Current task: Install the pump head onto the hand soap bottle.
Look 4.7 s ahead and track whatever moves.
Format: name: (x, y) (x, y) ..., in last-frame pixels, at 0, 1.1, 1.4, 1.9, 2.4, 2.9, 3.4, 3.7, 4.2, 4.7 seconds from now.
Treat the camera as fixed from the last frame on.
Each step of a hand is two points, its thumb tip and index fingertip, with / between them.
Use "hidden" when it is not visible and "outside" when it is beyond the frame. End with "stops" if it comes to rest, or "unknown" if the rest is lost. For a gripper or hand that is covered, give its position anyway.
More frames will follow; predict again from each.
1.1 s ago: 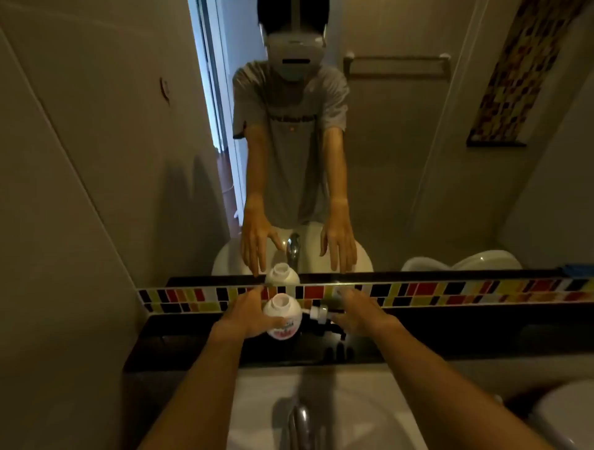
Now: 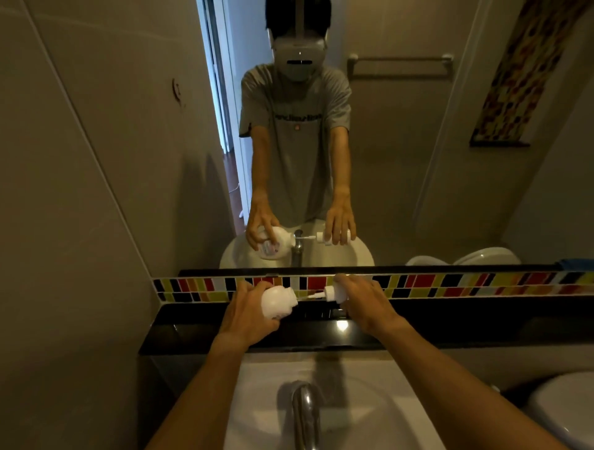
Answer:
white hand soap bottle with pink label: (276, 302) (318, 299) (318, 284) (331, 281) (329, 282) (328, 281) (326, 277) (335, 287) (337, 283) (332, 287)
white pump head: (332, 294) (333, 248) (337, 235) (340, 229) (337, 229) (335, 227) (335, 224) (344, 230) (344, 226) (337, 229)
left hand: (281, 324)/(272, 286) (329, 298)/(317, 276) (343, 285)/(317, 258) (338, 276)/(330, 261) (337, 277)/(331, 267) (334, 274)/(331, 267) (341, 276)/(320, 257) (344, 285)/(336, 264) (348, 280)/(334, 260) (328, 269)/(330, 258)
right hand: (336, 307)/(333, 280) (330, 268)/(321, 253) (314, 244)/(325, 241) (338, 241)/(327, 239) (325, 244)/(326, 242) (330, 244)/(323, 241) (341, 242)/(325, 230) (354, 198)/(326, 210) (349, 190)/(328, 207) (345, 193)/(321, 209)

